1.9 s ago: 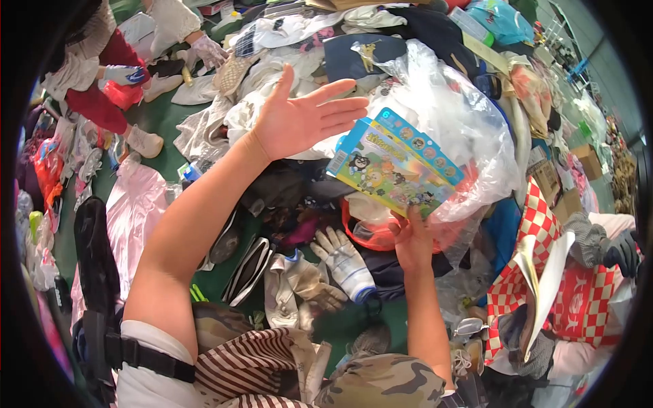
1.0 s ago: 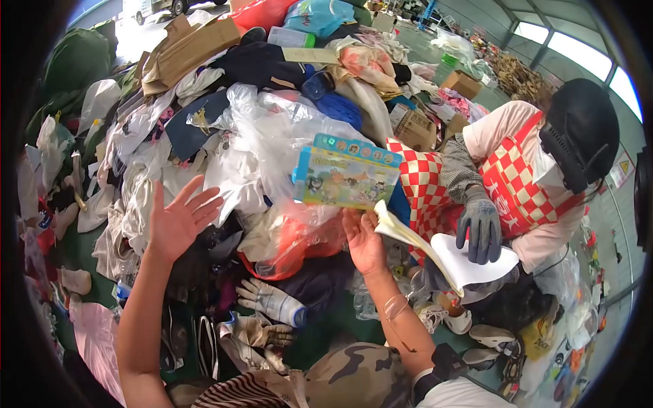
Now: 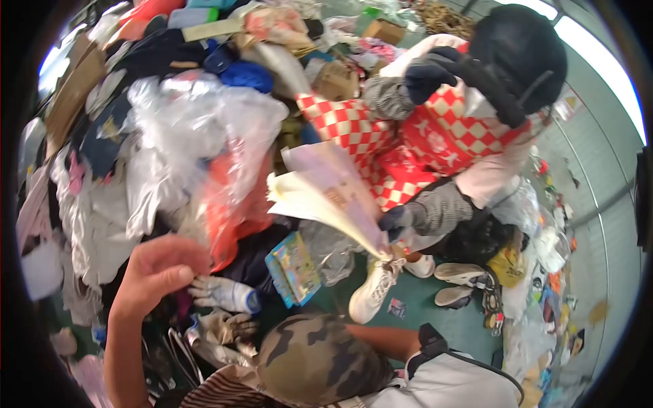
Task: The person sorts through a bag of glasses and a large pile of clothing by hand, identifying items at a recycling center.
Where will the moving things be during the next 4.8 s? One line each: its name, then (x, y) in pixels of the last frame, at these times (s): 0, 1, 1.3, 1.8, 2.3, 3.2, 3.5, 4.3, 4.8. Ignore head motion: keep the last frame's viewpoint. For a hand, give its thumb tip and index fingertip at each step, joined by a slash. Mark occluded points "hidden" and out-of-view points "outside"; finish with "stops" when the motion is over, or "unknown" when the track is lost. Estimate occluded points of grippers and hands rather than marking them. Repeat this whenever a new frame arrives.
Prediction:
metal-framed eyeglasses: (343, 264) (343, 264) (343, 264) (343, 264) (343, 264) (367, 332) (259, 231) (189, 283) (234, 271)
left hand: (192, 273)/(201, 253) (260, 335)/(254, 307) (272, 294)/(275, 281) (161, 242)/(207, 207) unknown
right hand: (288, 325)/(285, 326) (283, 321)/(281, 323) (283, 319)/(283, 321) (292, 317)/(290, 321) (327, 300)/(319, 306) (353, 312)/(337, 272) (261, 217)/(247, 232) (154, 314)/(155, 302) (204, 276)/(200, 273)

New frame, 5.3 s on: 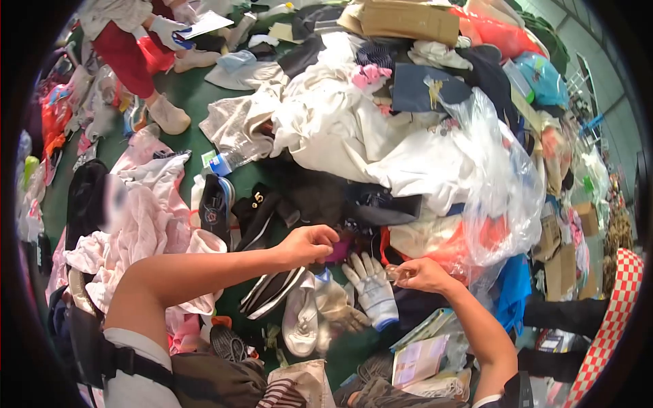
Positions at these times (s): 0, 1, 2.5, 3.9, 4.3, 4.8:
metal-framed eyeglasses: (393, 273) (518, 142) (349, 250) hidden hidden hidden
white zip pouch with black trim: (271, 291) (271, 291) (327, 268) (430, 255) (598, 291) (606, 298)
left hand: (329, 251)/(336, 243) (312, 245)/(316, 218) (313, 267)/(315, 240) (353, 262)/(347, 246) (311, 273)/(315, 264) (295, 273)/(299, 267)
right hand: (402, 282)/(396, 275) (553, 171)/(546, 158) (339, 276)/(340, 270) (442, 263)/(435, 255) (595, 300)/(593, 294) (608, 308)/(608, 301)

